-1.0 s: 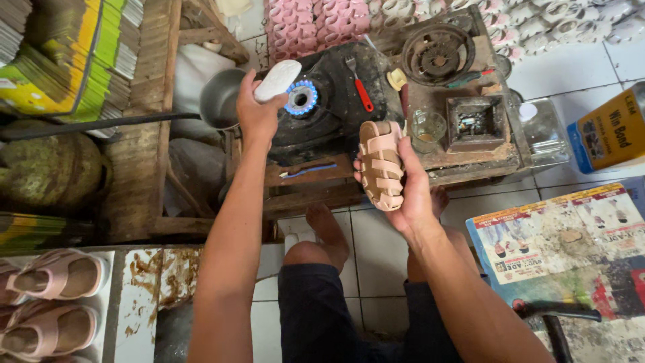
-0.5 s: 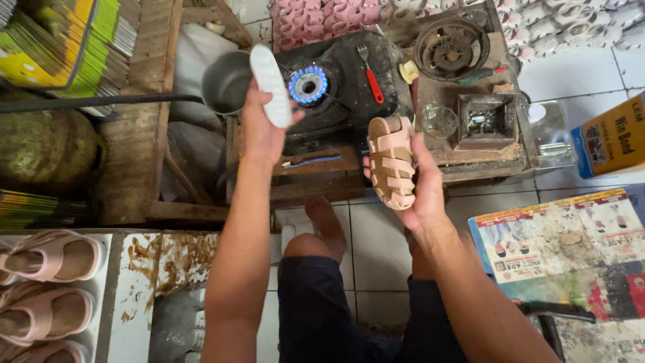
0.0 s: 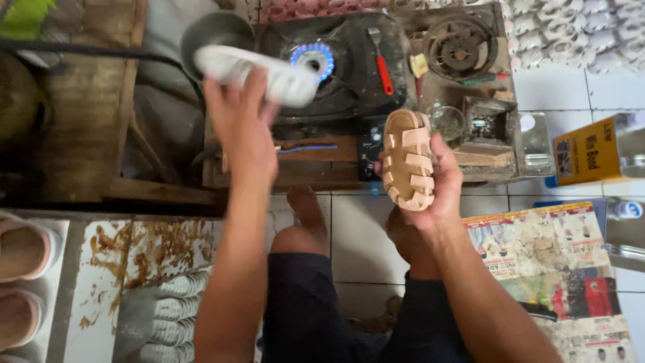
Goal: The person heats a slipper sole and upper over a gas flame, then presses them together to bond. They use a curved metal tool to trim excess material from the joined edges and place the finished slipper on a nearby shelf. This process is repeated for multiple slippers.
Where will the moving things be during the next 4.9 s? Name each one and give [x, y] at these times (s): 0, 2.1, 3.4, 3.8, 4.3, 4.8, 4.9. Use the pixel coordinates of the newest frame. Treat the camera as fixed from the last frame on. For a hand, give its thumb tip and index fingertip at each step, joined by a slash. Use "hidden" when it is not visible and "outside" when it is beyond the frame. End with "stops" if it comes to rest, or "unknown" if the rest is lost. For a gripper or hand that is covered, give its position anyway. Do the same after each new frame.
white slipper sole: [258, 76] [340, 199] [340, 286] [351, 323] [345, 324] [342, 311] [344, 309]
pink strapped slipper upper on last: [408, 159] [330, 53] [425, 317] [400, 339] [384, 342] [379, 341] [377, 347]
left hand: [271, 88]/[235, 58] [318, 176]/[339, 158] [311, 261]/[335, 228] [321, 308]/[342, 260] [331, 324]/[349, 277] [331, 320]/[346, 281] [330, 328]/[347, 287]
right hand: [436, 135]/[401, 131] [311, 28]/[321, 20] [466, 301]/[402, 278] outside/[425, 304] outside/[406, 305] outside/[398, 307] outside/[399, 318]

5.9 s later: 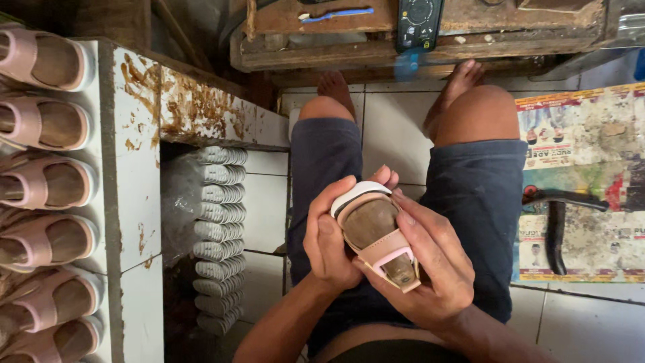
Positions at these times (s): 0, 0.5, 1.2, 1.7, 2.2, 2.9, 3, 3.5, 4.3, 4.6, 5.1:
white slipper sole: [355, 193] [354, 196] [354, 199] [364, 207] [370, 203] [393, 219] [387, 221] [396, 222] [436, 237] [425, 278] [406, 273]
pink strapped slipper upper on last: [380, 240] [381, 242] [387, 234] [395, 236] [416, 214] [444, 225] [442, 229] [421, 265] [465, 274] [443, 322] [414, 315]
left hand: [324, 220]/[350, 181] [326, 223]/[352, 184] [330, 219]/[352, 182] [344, 226]/[358, 185] [377, 249]/[367, 170] [397, 274]/[404, 186] [394, 271]/[401, 189] [377, 228]/[383, 160] [405, 305]/[435, 224] [404, 303]/[438, 263] [383, 280]/[405, 275]
right hand: [358, 254]/[403, 210] [356, 255]/[401, 212] [365, 252]/[403, 201] [373, 254]/[407, 200] [404, 234]/[421, 185] [429, 252]/[448, 190] [429, 253]/[447, 192] [409, 285]/[411, 248] [503, 279]/[516, 208] [470, 337]/[470, 280] [420, 323]/[436, 277]

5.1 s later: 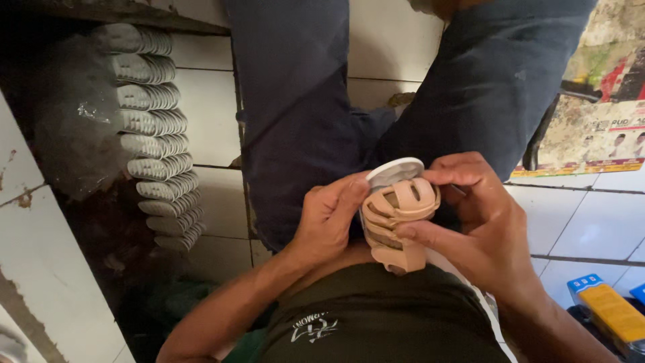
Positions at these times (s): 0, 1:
left hand: [363, 185]/[386, 177] [376, 219]/[382, 171]
right hand: [406, 228]/[430, 176] [404, 228]/[412, 148]

